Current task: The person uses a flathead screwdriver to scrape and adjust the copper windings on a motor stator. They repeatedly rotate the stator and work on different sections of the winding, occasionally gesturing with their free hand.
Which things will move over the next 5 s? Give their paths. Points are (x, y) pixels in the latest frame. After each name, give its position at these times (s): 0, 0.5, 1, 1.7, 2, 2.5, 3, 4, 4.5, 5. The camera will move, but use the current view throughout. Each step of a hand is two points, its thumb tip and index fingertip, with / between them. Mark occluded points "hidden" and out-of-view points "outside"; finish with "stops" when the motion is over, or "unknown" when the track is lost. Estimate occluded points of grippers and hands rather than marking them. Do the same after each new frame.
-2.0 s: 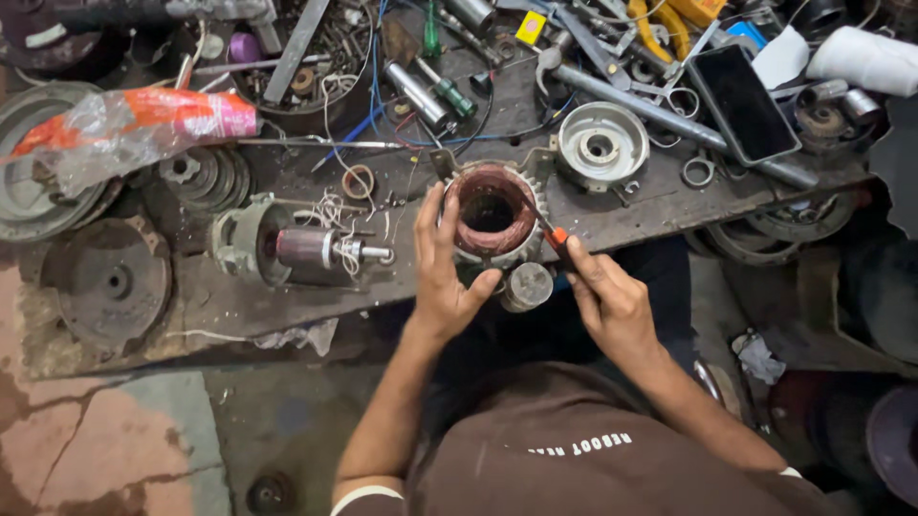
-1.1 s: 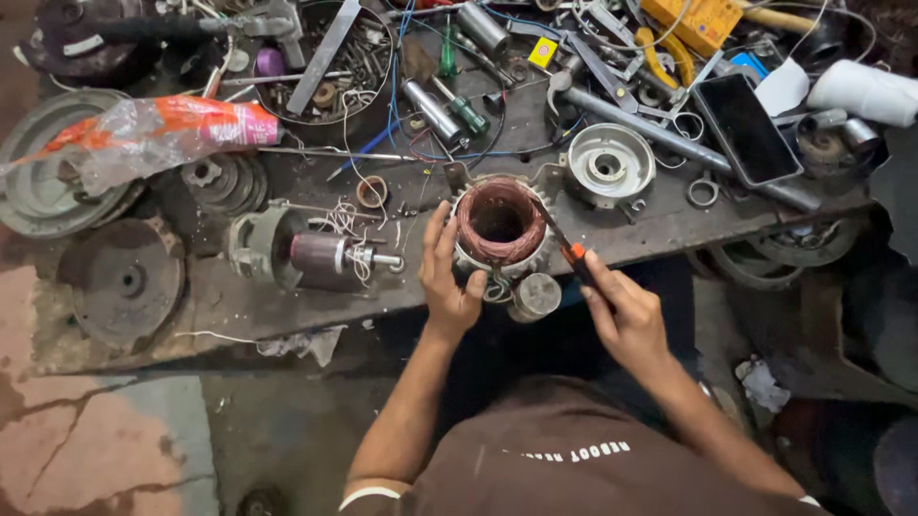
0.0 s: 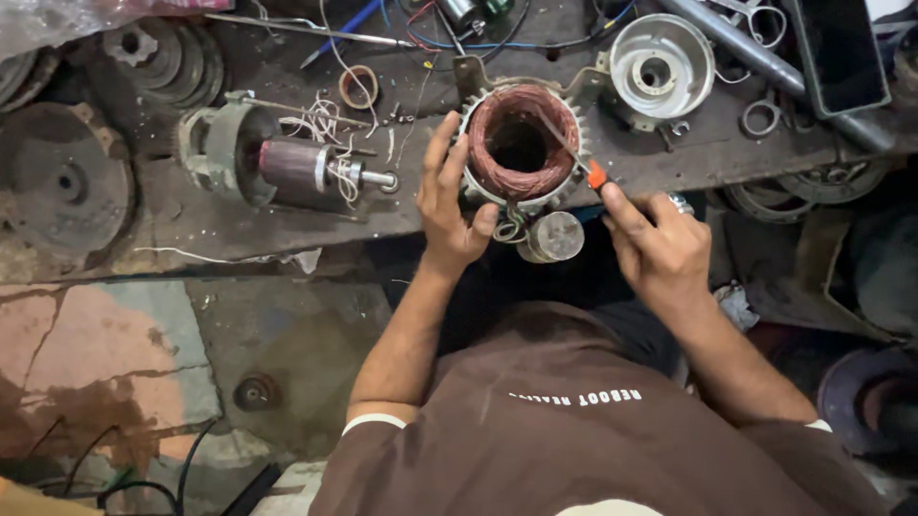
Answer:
orange and black utility knife: (595, 175) (600, 178) (598, 178) (650, 79) (646, 76) (639, 75) (641, 74) (635, 82) (633, 99) (600, 182)
left hand: (496, 203)/(463, 137) (492, 202)/(461, 136) (491, 205)/(459, 138) (370, 177)/(346, 196) (247, 197)/(210, 185) (264, 181)/(253, 229) (412, 237)/(397, 236) (377, 184)/(348, 130) (506, 211)/(460, 106) (502, 215)/(461, 114)
right hand: (608, 223)/(605, 190) (623, 222)/(605, 192) (616, 217)/(625, 178) (654, 129)/(677, 84) (651, 123)/(673, 76) (642, 122)/(664, 75) (644, 124)/(667, 76) (640, 126)/(661, 81) (632, 149)/(656, 105) (613, 223)/(624, 177)

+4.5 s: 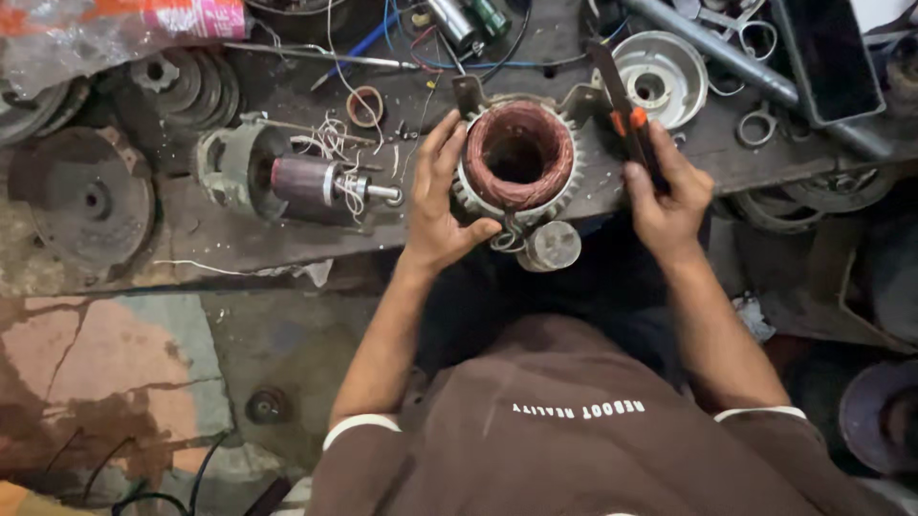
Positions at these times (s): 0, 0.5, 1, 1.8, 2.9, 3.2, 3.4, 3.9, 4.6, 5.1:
orange and black utility knife: (628, 122) (599, 200) (594, 211) (593, 224) (594, 221) (594, 221) (594, 220) (605, 214) stops
left hand: (507, 230)/(462, 132) (503, 233)/(463, 139) (502, 234)/(464, 138) (502, 258)/(463, 141) (524, 249)/(462, 143) (523, 249)/(463, 141) (523, 250)/(462, 142) (523, 245)/(466, 147) (463, 244)/(366, 155) (494, 248)/(444, 253)
right hand: (629, 169)/(650, 128) (612, 239)/(621, 196) (597, 246)/(616, 205) (598, 247)/(614, 212) (602, 261)/(614, 216) (602, 261)/(616, 215) (601, 262)/(615, 215) (615, 255)/(632, 212) stops

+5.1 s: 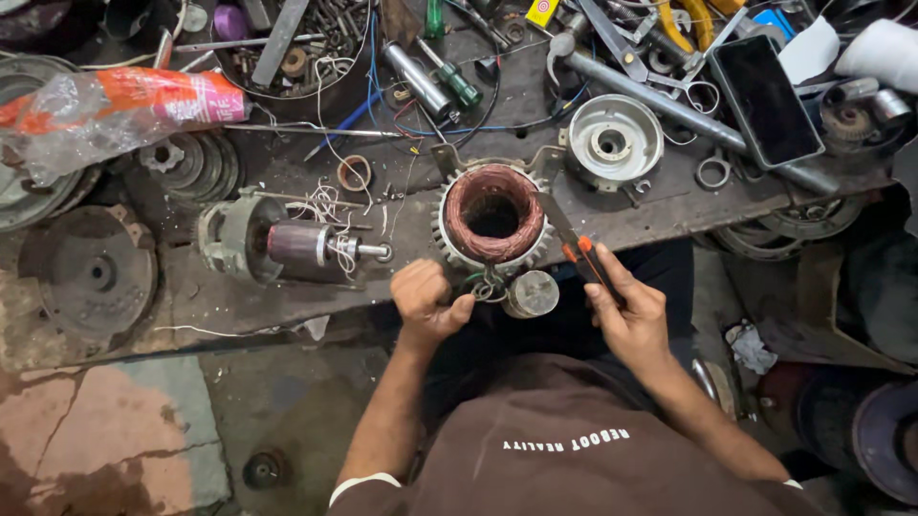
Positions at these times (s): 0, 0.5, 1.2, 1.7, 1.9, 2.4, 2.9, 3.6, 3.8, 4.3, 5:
orange and black utility knife: (578, 249) (578, 250) (629, 274) (589, 262) (651, 281) (622, 245) (551, 166) (551, 172) (554, 177) (557, 174) (554, 181)
left hand: (479, 292)/(434, 300) (484, 303)/(445, 293) (493, 309)/(447, 291) (498, 309)/(450, 291) (498, 308)/(452, 288) (501, 303)/(456, 290) (495, 291)/(454, 289) (496, 297)/(455, 294) (493, 290)/(449, 291) (406, 282)/(319, 178) (490, 303)/(452, 285)
right hand: (589, 287)/(600, 246) (587, 285)/(599, 243) (632, 305)/(659, 276) (609, 296)/(624, 271) (640, 307)/(671, 281) (631, 276)/(645, 248) (569, 209)/(578, 170) (568, 210)/(577, 173) (571, 213)/(582, 180) stops

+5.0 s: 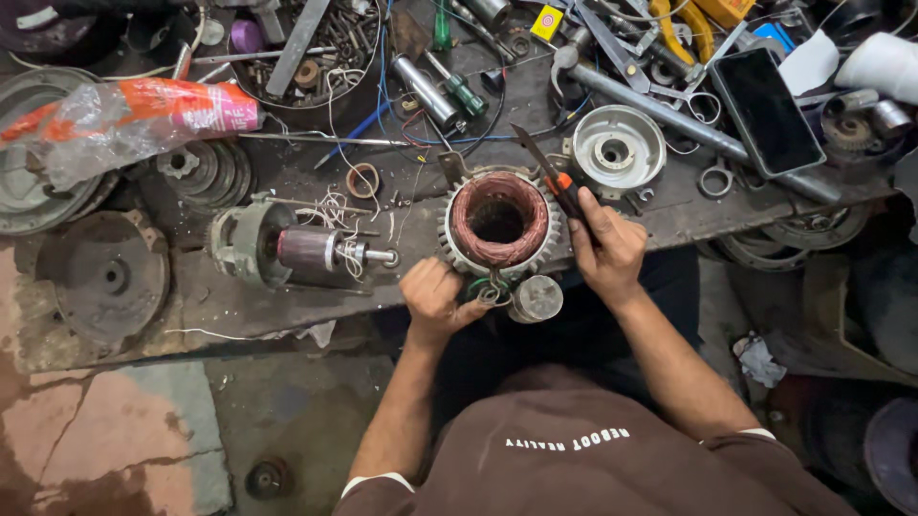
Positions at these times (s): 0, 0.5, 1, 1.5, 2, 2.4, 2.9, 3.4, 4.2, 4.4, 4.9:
left hand: (497, 300)/(460, 284) (468, 296)/(442, 270) (345, 264)/(255, 291) (372, 246)/(290, 241) (302, 321)/(145, 417) (459, 337)/(354, 370) (494, 292)/(430, 251) (493, 358)/(394, 315) (480, 426)/(394, 413) (481, 421)/(396, 404) (475, 407)/(400, 381)

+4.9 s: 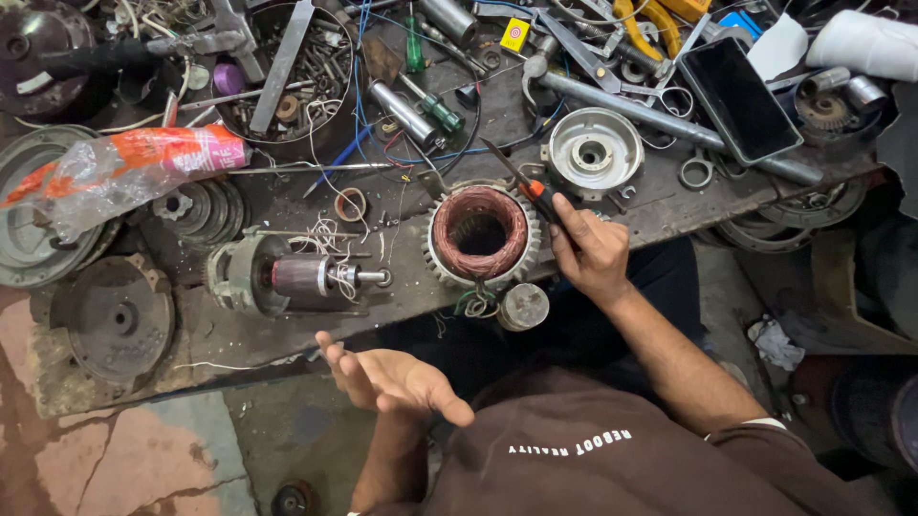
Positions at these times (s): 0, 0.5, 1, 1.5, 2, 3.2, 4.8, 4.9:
orange and black utility knife: (532, 189) (531, 188) (531, 187) (529, 188) (524, 189) (524, 186) (557, 190) (558, 189)
left hand: (465, 424)/(380, 408) (363, 469)/(243, 397) (291, 451)/(243, 333) (429, 344)/(320, 315) (447, 297)/(376, 262) outside (362, 243)/(220, 209) (396, 272)/(269, 237)
right hand: (554, 224)/(557, 191) (553, 225)/(554, 191) (553, 221)/(555, 188) (551, 221)/(551, 190) (548, 222)/(547, 190) (549, 221)/(548, 189) (569, 224)/(580, 192) (570, 223)/(581, 192)

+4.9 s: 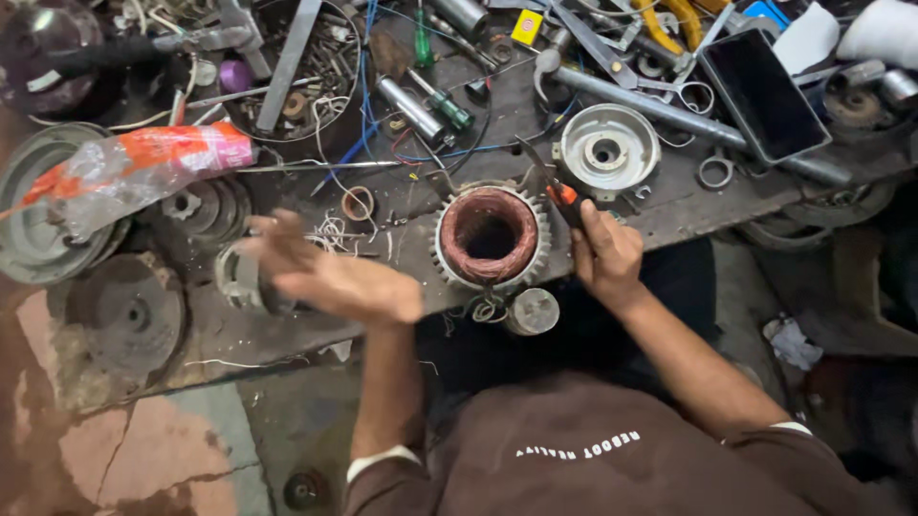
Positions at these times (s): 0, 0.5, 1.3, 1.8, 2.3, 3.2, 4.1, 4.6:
orange and black utility knife: (564, 193) (558, 190) (555, 190) (550, 195) (546, 190) (577, 243) (560, 250) (598, 208)
left hand: (403, 290)/(276, 264) (204, 334)/(53, 363) (464, 294)/(406, 238) (461, 327)/(400, 282) (498, 322)/(444, 253) (491, 315)/(433, 252) (497, 300)/(431, 253) (497, 307)/(436, 248)
right hand: (577, 227)/(587, 198) (575, 224)/(581, 198) (573, 228)/(579, 197) (569, 229)/(571, 201) (570, 228)/(569, 198) (590, 273)/(593, 233) (588, 286)/(578, 245) (617, 244)/(613, 196)

